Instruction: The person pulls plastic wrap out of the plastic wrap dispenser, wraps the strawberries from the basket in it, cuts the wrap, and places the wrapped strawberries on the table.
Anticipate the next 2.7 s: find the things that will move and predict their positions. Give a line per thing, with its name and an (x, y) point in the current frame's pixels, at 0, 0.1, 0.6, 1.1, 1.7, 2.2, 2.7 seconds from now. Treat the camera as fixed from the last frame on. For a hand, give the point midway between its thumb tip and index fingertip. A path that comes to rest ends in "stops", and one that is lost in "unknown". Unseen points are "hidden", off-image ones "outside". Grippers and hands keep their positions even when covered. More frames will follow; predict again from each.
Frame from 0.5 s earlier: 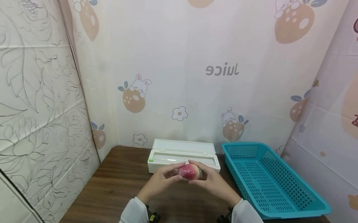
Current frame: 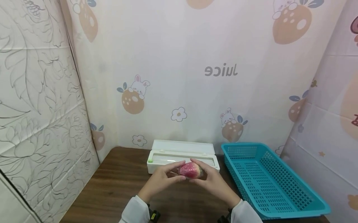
plastic-wrapped strawberry: (191, 170) (191, 170) (191, 171) (190, 173) (189, 185) (189, 197) (189, 202)
left hand: (190, 170) (190, 170) (192, 172) (190, 173) (190, 187) (191, 199) (190, 204)
right hand: (195, 170) (195, 170) (195, 169) (198, 173) (196, 186) (195, 199) (196, 205)

